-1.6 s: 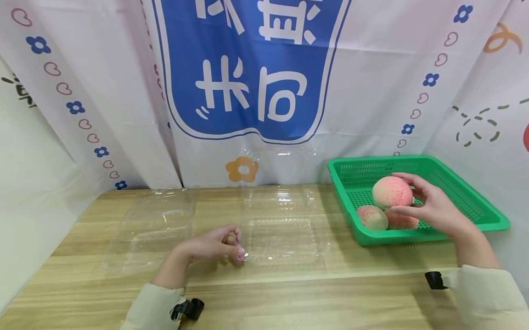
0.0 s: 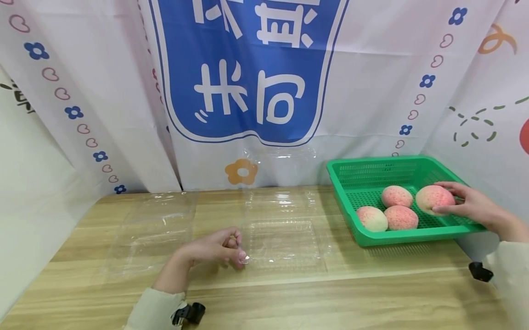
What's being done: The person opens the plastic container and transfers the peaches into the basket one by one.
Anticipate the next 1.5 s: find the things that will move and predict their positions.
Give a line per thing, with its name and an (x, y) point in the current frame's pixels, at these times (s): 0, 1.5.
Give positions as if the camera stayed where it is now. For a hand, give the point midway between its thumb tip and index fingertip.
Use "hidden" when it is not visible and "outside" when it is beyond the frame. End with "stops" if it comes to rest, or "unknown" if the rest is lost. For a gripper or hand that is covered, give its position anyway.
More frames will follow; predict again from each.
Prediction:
pink and yellow peach: (435, 200) (426, 213)
right hand: (425, 196) (416, 209)

